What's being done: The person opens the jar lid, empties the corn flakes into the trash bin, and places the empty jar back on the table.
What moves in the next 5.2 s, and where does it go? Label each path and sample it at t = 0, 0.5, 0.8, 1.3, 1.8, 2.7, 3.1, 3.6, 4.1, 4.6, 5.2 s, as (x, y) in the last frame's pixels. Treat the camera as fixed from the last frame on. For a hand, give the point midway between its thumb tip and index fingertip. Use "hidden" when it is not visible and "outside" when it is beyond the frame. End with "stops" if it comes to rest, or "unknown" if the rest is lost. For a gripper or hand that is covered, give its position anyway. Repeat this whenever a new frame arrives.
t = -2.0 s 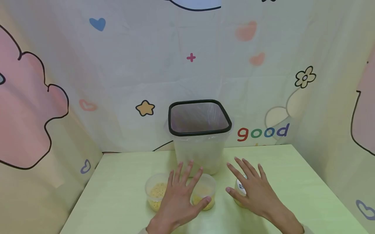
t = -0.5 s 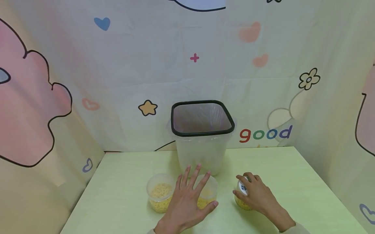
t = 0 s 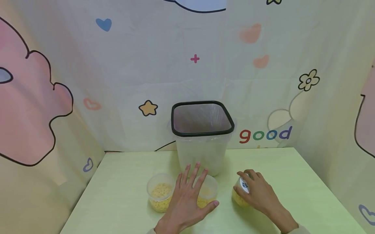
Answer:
small clear jar of corn flakes: (241, 196) (238, 187) (236, 182) (227, 175) (220, 172) (204, 177) (202, 179) stops
round jar lid with strawberry label: (246, 185) (246, 180) (245, 177) (238, 171) (233, 169) (215, 173) (211, 175) (209, 175) (211, 175) stops
right hand: (233, 176) (233, 170) (232, 167) (225, 161) (220, 158) (203, 163) (200, 165) (198, 165) (200, 165) (204, 166) (202, 169)

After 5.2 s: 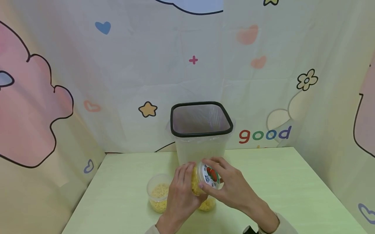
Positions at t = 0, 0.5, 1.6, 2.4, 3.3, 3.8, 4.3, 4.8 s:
right hand: (201, 169) (202, 172) (204, 181) (203, 167) (205, 182) (204, 173) (205, 162) (203, 171)

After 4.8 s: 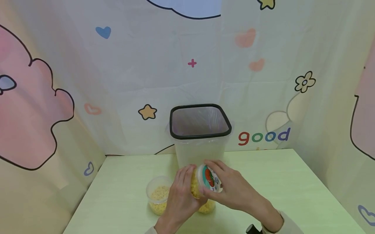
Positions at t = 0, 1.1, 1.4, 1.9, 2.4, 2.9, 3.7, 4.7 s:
round jar lid with strawberry label: (210, 179) (209, 179) (210, 177) (211, 180) (210, 182) (207, 180) (208, 179) (230, 176)
left hand: (202, 177) (202, 177) (202, 177) (201, 176) (202, 178) (200, 177) (199, 176) (194, 173)
right hand: (202, 172) (202, 174) (202, 166) (200, 173) (202, 182) (199, 176) (199, 174) (220, 171)

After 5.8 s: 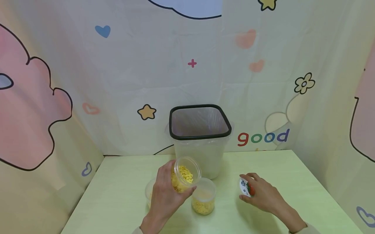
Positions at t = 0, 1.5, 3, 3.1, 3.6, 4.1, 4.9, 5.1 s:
small clear jar of corn flakes: (185, 175) (185, 176) (183, 175) (183, 174) (180, 169) (178, 158) (175, 138) (175, 132)
round jar lid with strawberry label: (246, 188) (249, 198) (256, 204) stops
left hand: (187, 170) (187, 171) (185, 170) (184, 170) (182, 164) (180, 155) (177, 137) (177, 130)
right hand: (237, 182) (241, 194) (231, 177) (230, 177) (227, 173) (223, 159) (221, 136) (219, 131)

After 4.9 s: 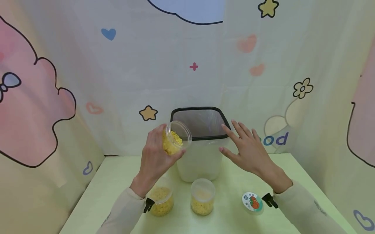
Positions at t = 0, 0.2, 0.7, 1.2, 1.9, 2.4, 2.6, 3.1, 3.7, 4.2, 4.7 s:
small clear jar of corn flakes: (176, 138) (177, 132) (177, 122) (177, 116) (177, 113) (178, 113) (179, 113) (180, 113) (177, 112) (177, 111) (181, 110)
left hand: (178, 137) (178, 131) (179, 122) (178, 116) (178, 113) (180, 113) (181, 113) (181, 113) (178, 112) (179, 112) (182, 110)
right hand: (220, 137) (219, 132) (221, 124) unknown

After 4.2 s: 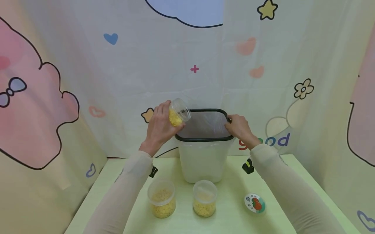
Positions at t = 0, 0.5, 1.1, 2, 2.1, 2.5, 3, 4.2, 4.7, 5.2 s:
small clear jar of corn flakes: (178, 113) (182, 112) (184, 109) (189, 111) stops
left hand: (180, 113) (183, 112) (185, 109) (190, 110) stops

